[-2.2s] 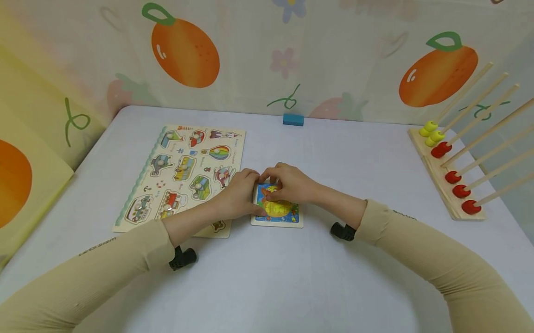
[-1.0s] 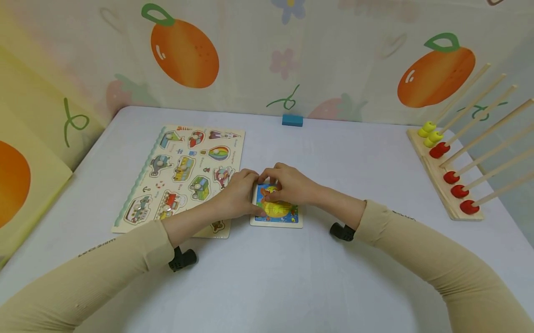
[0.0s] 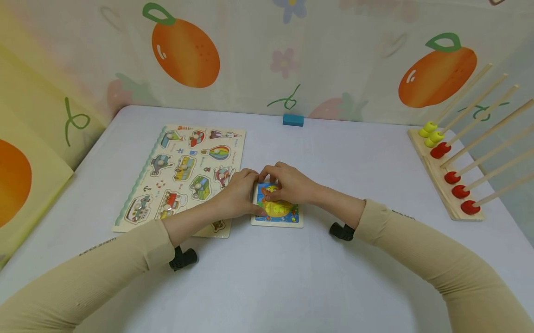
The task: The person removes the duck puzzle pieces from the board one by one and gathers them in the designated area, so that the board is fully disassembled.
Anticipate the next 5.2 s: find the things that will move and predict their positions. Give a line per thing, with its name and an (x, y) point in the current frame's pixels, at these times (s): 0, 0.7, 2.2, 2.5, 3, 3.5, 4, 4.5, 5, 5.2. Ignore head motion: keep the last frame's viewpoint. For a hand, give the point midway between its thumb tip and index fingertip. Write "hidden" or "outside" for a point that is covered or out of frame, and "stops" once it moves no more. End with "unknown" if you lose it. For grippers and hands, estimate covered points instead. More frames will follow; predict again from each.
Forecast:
blue puzzle piece with orange duck beak: (265, 190) (266, 188) (267, 189) (268, 188) (287, 178) (310, 164) (322, 155) (326, 150) (332, 152) (332, 154)
right hand: (257, 189) (260, 186) (261, 184) (264, 183) (284, 172) (307, 160) (318, 151) (322, 146) (328, 148) (329, 150)

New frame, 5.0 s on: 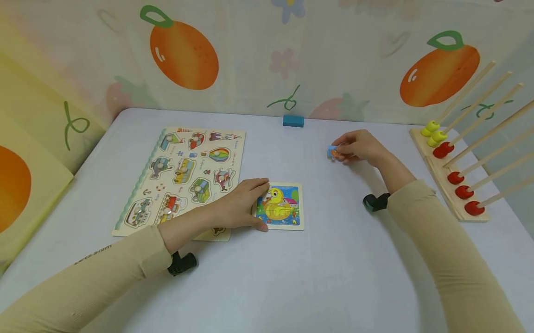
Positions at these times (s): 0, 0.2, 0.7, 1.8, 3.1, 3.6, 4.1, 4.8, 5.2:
right hand: (329, 148) (329, 150) (329, 153) (324, 141) (273, 185) (270, 193) stops

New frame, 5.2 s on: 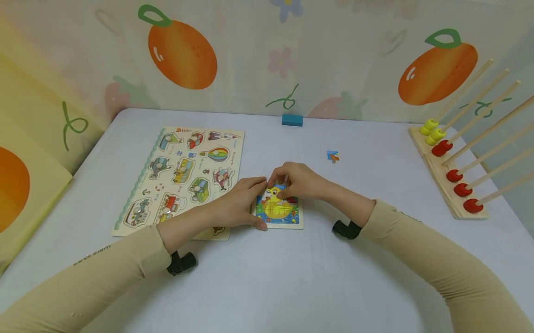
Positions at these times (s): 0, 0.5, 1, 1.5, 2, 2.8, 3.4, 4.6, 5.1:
puzzle piece with yellow duck head: (275, 191) (275, 190) (275, 189) (274, 190) (274, 191) (275, 192) (275, 189) (325, 153) (341, 148)
right hand: (268, 193) (268, 190) (271, 189) (271, 189) (271, 187) (271, 186) (271, 182) (320, 148) (339, 144)

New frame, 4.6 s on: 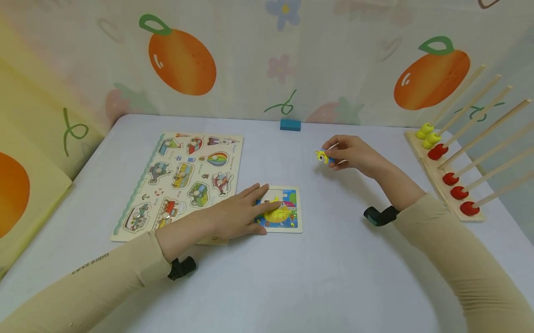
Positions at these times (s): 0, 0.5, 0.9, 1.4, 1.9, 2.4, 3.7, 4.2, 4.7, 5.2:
puzzle piece with yellow duck head: (323, 156) (339, 152) (348, 155) (348, 159) stops
right hand: (318, 152) (337, 148) (344, 152) (344, 155) (344, 157) (344, 155) (287, 179) (282, 193) (281, 200) (281, 201)

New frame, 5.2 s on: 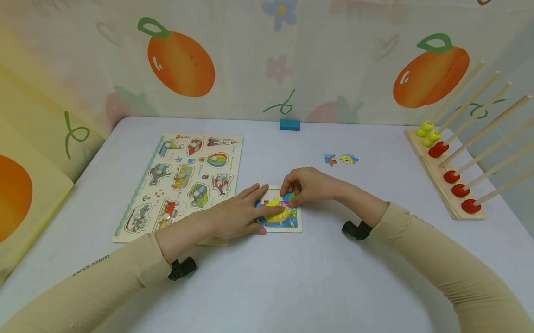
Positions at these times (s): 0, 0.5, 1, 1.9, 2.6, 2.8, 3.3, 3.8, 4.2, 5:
blue puzzle piece with green patch and pink tab: (288, 197) (289, 196) (289, 195) (289, 193) (293, 188) (297, 184) (310, 172) (338, 151) (358, 144) (369, 158)
right hand: (281, 201) (281, 202) (280, 202) (280, 194) (286, 185) (291, 181) (304, 169) (330, 148) (351, 138) (362, 153)

